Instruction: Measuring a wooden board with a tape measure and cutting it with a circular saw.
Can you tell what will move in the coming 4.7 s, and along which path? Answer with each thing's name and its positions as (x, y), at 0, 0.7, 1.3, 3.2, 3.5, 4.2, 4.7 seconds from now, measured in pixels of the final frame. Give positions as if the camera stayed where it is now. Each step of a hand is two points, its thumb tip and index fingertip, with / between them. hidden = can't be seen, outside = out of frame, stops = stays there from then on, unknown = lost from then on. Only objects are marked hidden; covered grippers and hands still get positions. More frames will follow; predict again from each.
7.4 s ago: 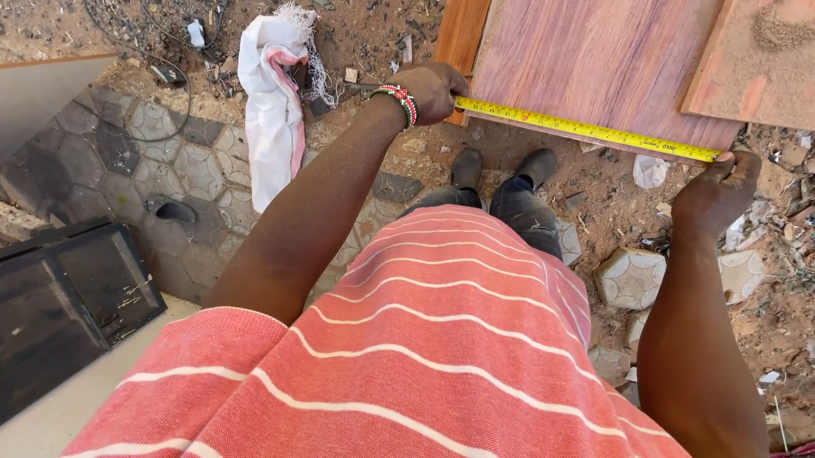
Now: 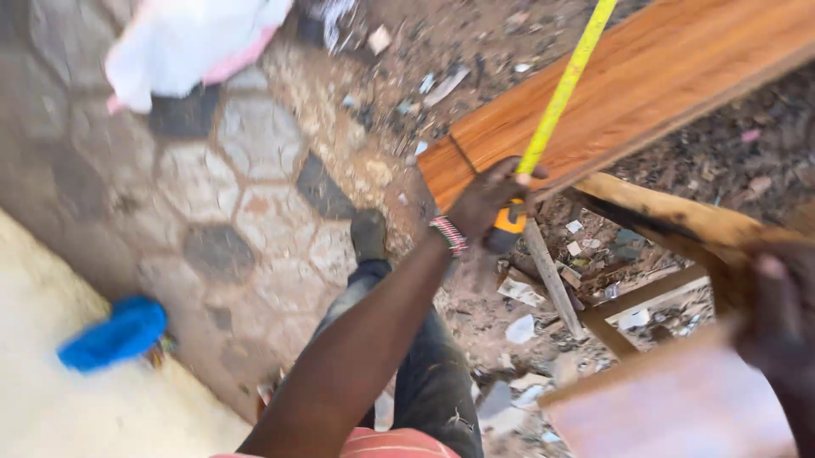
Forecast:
yellow tape measure with orange and black case: (509, 223) outside (523, 378) (510, 351) (506, 351) stops
orange-brown wooden plank: (624, 89) hidden hidden (627, 312) stops
left hand: (531, 181)/(543, 175) outside/(500, 446) (552, 399)/(515, 379) (548, 378)/(539, 369) (545, 384)/(540, 362) stops
right hand: (774, 261)/(749, 249) outside outside unknown

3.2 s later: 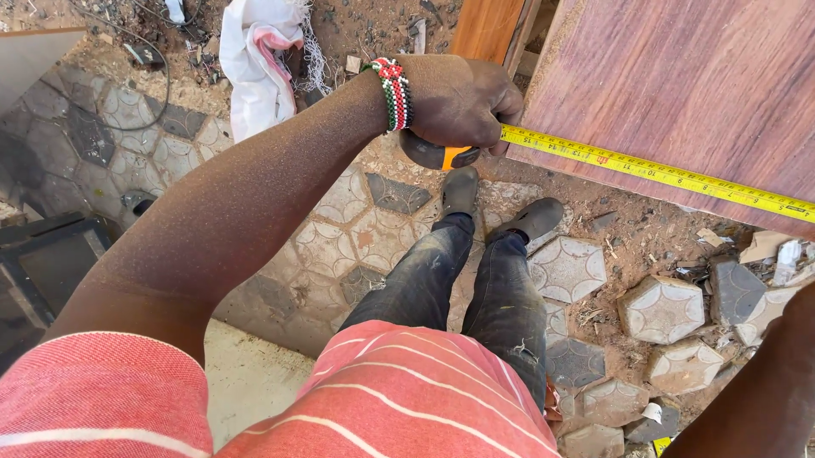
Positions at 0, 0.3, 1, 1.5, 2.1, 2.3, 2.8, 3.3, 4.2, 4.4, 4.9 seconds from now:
yellow tape measure with orange and black case: (443, 153) (444, 157) (446, 161) (446, 162) stops
dark blue pencil: hidden (783, 245) (561, 196) (524, 173) (534, 173) (543, 175) (548, 169) stops
left hand: (495, 150)/(491, 151) (500, 157)/(489, 146) (500, 159)/(487, 143) (502, 158)/(488, 143) (501, 159)/(488, 146) (504, 163)/(489, 148) (517, 168)/(486, 150) stops

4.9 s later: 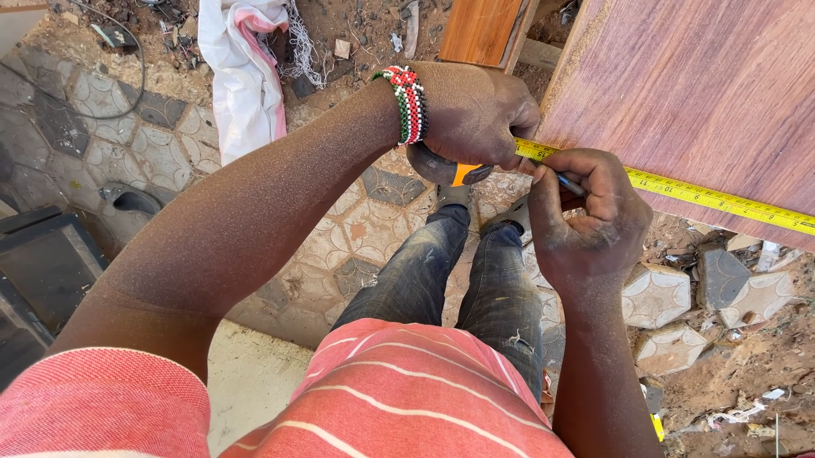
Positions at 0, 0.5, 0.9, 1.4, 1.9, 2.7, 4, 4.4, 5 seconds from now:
dark blue pencil: (567, 182) (603, 190) (576, 181) stops
left hand: (529, 173)/(493, 151) (511, 168)/(495, 157) (510, 163)/(495, 154) (516, 164)/(497, 150) (541, 176)/(492, 150) (541, 178)/(491, 152) (539, 176)/(493, 148) (535, 175)/(497, 150) (528, 169)/(495, 149)
right hand: (545, 170)/(550, 170) (580, 177)/(589, 176) (560, 177)/(563, 173) (560, 170)/(564, 168) (560, 172)/(564, 169) (553, 172)/(559, 170) (557, 177)/(556, 175) stops

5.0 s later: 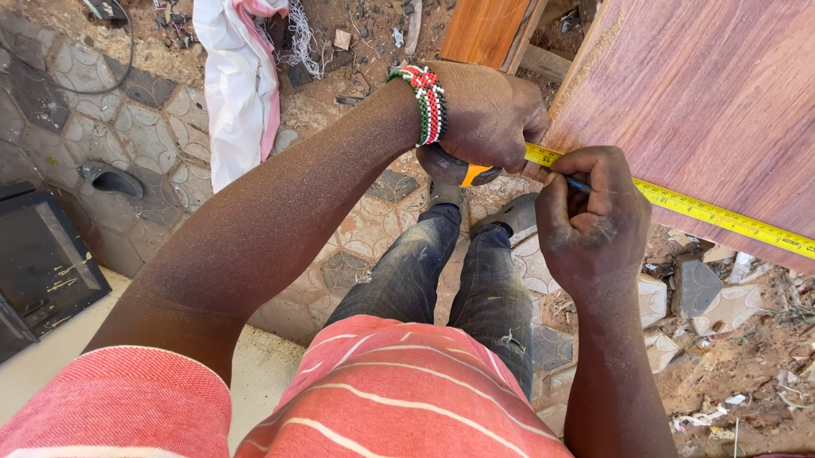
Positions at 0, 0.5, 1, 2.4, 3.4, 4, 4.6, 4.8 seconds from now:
dark blue pencil: (576, 184) (622, 213) (621, 156) (677, 163) (673, 161) (689, 166) stops
left hand: (530, 175)/(498, 153) (513, 170)/(503, 157) (515, 172)/(500, 160) (510, 166)/(486, 159) (507, 173)/(495, 163) stops
right hand: (561, 183)/(559, 181) (601, 197)/(610, 199) (588, 177)/(592, 178) (623, 189)/(637, 181) (620, 188)/(632, 186) (636, 193)/(652, 192) stops

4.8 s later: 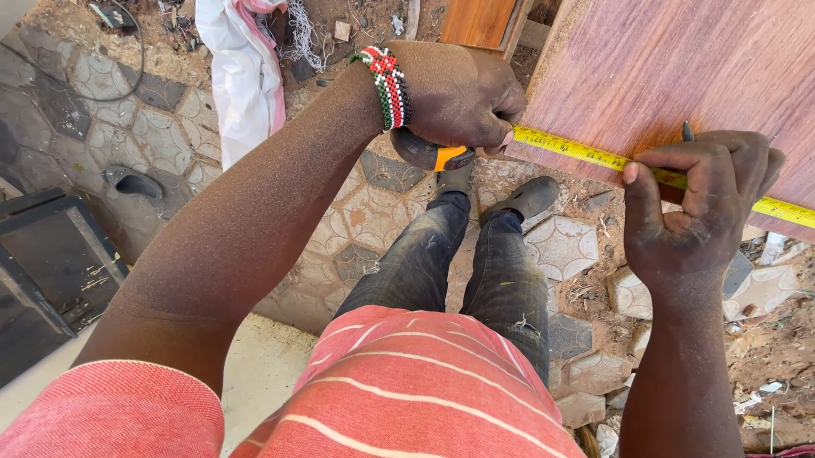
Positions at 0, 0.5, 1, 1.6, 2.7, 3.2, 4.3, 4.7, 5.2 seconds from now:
dark blue pencil: (686, 132) (686, 133) (687, 133) (688, 133) (688, 133) (687, 133) (686, 134) (687, 133) (691, 151)
left hand: (494, 149)/(481, 141) (493, 148)/(479, 141) (497, 146)/(479, 143) (495, 148)/(481, 141) (495, 147)/(481, 140) (495, 147)/(483, 143) (500, 145)/(483, 137) (506, 141)/(481, 143) (508, 140)/(483, 139)

